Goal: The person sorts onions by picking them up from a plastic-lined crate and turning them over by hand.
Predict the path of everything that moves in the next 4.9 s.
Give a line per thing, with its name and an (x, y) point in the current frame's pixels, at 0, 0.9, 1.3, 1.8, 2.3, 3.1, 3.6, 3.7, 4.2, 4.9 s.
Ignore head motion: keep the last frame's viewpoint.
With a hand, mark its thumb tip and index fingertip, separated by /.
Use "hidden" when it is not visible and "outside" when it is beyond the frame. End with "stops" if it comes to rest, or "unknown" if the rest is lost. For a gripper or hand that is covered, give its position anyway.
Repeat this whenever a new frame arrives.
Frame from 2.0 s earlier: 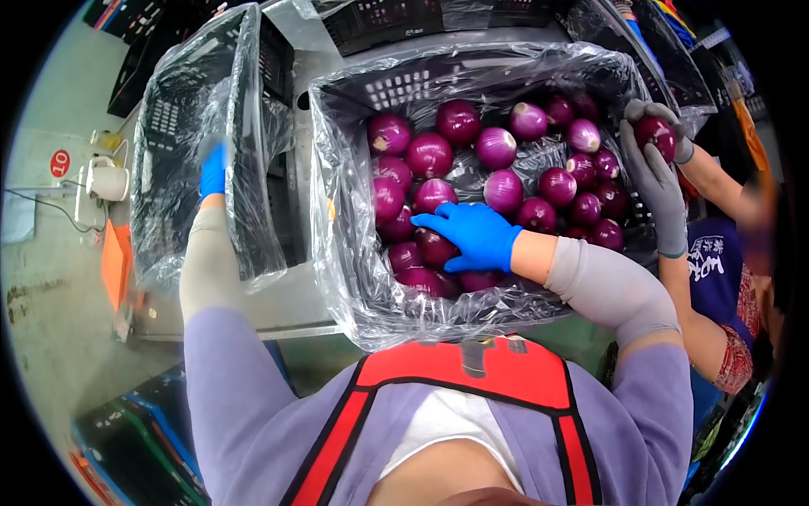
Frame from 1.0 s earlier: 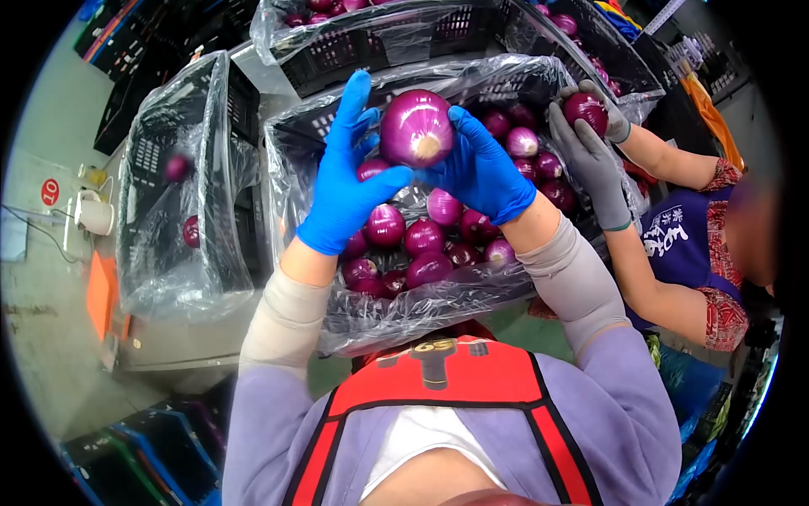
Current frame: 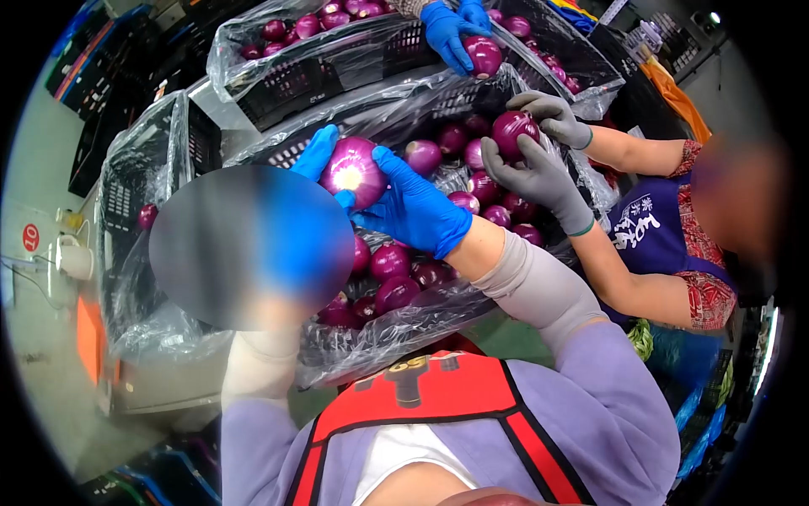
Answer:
peeled red onion: (354, 173) (321, 174) (334, 182) (337, 187) (300, 179) (161, 184) hidden hidden hidden hidden
dark red onion: hidden hidden hidden hidden hidden hidden (487, 41) (487, 41) (487, 41) (431, 67)
left hand: (345, 202)/(331, 147) (349, 209)/(296, 136) (363, 222)/(310, 135) (364, 219)/(323, 138) (333, 211)/(270, 133) (180, 185)/(138, 173) (169, 283)/(168, 287) (168, 279)/(168, 284) (173, 287)/(170, 301) (322, 171)/(291, 96)
right hand: (380, 150)/(343, 166) (376, 153)/(365, 139) (357, 205)/(358, 145) (357, 208)/(359, 155) (363, 177)/(357, 145) (370, 184)/(364, 171) (364, 247)/(357, 222) (365, 246)/(359, 222) (369, 244)/(359, 218) (419, 85)/(467, 55)

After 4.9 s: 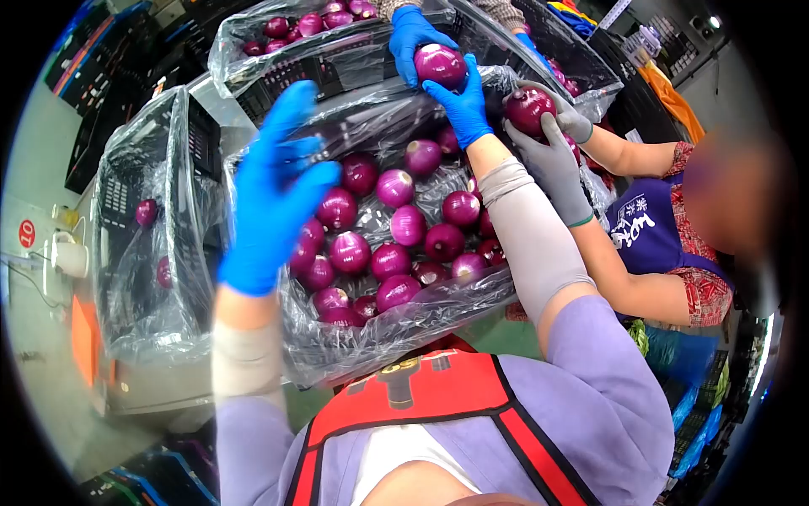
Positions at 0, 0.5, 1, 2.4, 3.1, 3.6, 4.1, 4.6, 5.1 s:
dark red onion: (439, 67) (360, 118) (347, 139) (258, 216) (332, 185) (315, 197) (148, 270) hidden hidden
left hand: (331, 166)/(302, 90) (365, 171)/(329, 107) (359, 167)/(336, 114) (265, 218)/(271, 172) (329, 197)/(325, 151) (329, 204)/(315, 149) (152, 267)/(132, 253) (156, 265)/(162, 279) (164, 290)/(156, 299)
right hand: (423, 85)/(470, 57) (384, 158)/(405, 76) (372, 184)/(376, 104) (330, 255)/(320, 153) (356, 227)/(347, 130) (352, 232)/(347, 135) (398, 207)/(391, 178) (409, 246)/(390, 213) (408, 241)/(392, 204)

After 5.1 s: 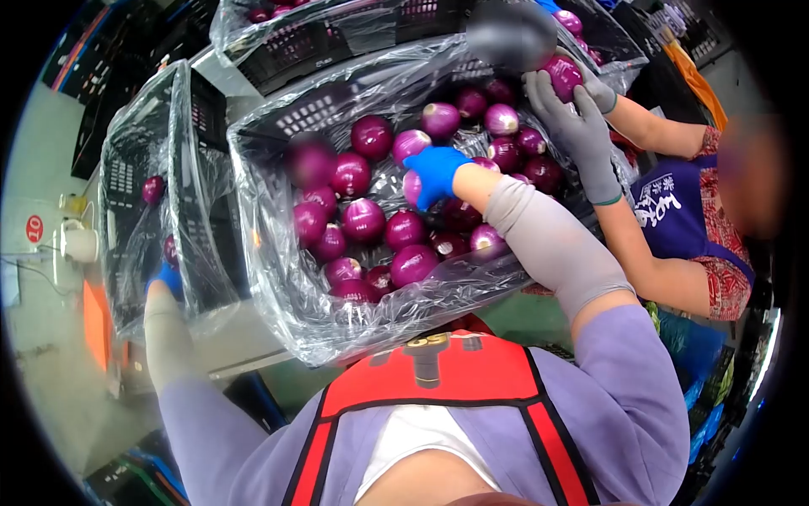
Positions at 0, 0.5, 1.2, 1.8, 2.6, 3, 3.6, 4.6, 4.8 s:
light purple onion: (417, 187) (371, 147) (375, 144) (368, 128) (366, 122) (373, 114) (348, 114) (351, 141) (343, 138)
left hand: (174, 267)/(166, 276) (170, 183)/(140, 151) (374, 174)/(336, 93) (352, 141)/(351, 101) (398, 164)/(309, 68) (330, 133)/(338, 88) (373, 155)/(317, 81) (274, 120)/(357, 111) (264, 121)/(345, 106)
right hand: (425, 208)/(408, 169) (389, 187)/(370, 98) (388, 192)/(377, 110) (375, 177)/(369, 94) (394, 125)/(375, 90) (379, 163)/(404, 58) (383, 162)/(402, 52) (375, 180)/(386, 63) (380, 163)/(398, 60)

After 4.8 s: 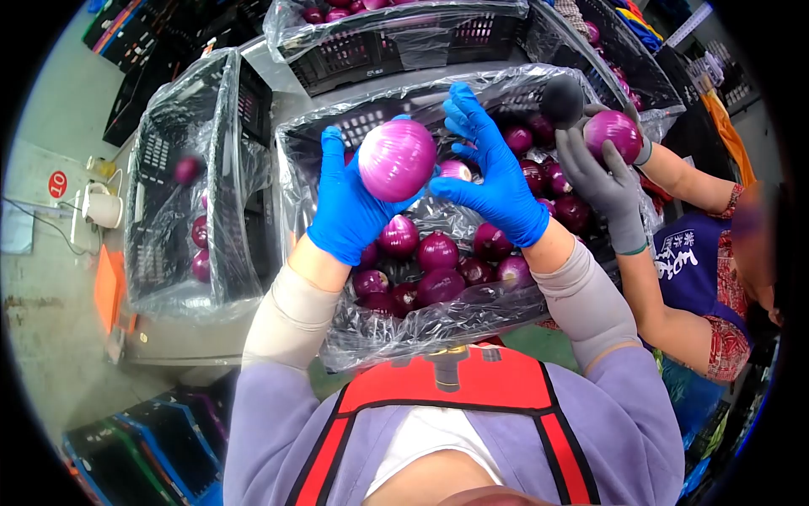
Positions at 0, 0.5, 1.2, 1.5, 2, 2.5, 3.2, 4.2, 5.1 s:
light purple onion: (397, 159) (403, 158) (442, 153) (426, 158) (408, 149) (434, 160) (473, 105) (630, 77) hidden
left hand: (322, 129)/(402, 127) (335, 143)/(377, 98) (410, 166)/(389, 100) (355, 124)/(430, 136) (351, 126)/(407, 130) (429, 185)/(432, 151) (407, 154)/(416, 165) (423, 218)/(417, 178) (420, 215)/(412, 179)
right hand: (433, 192)/(461, 93) (464, 135)/(401, 158) (482, 133)/(436, 120) (423, 202)/(444, 105) (451, 144)/(449, 117) (441, 152)/(436, 119) (512, 87)/(473, 78) (618, 81)/(611, 61) (605, 113)/(606, 120)

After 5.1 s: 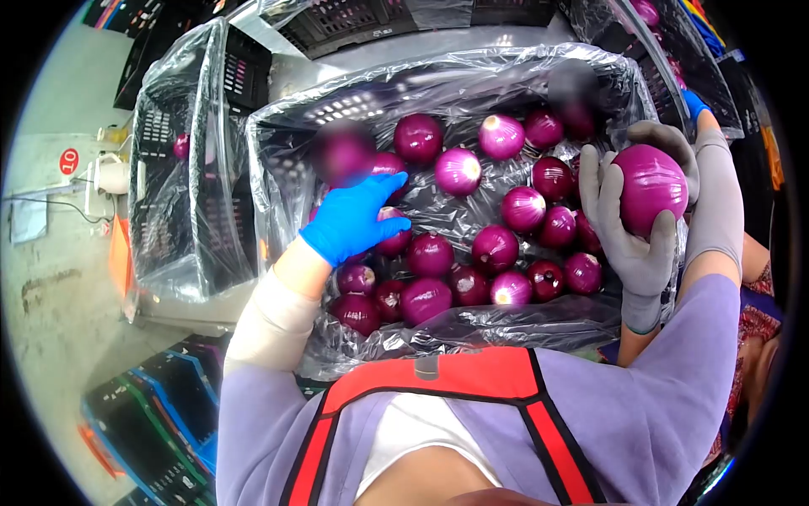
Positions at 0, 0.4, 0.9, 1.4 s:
left hand: (404, 224)/(402, 178) (405, 218)/(398, 170) (388, 174)/(373, 126) (385, 175)/(364, 120)
right hand: (657, 112)/(657, 119) (661, 21)/(654, 19) (422, 165)/(426, 131) (446, 189)/(440, 129)

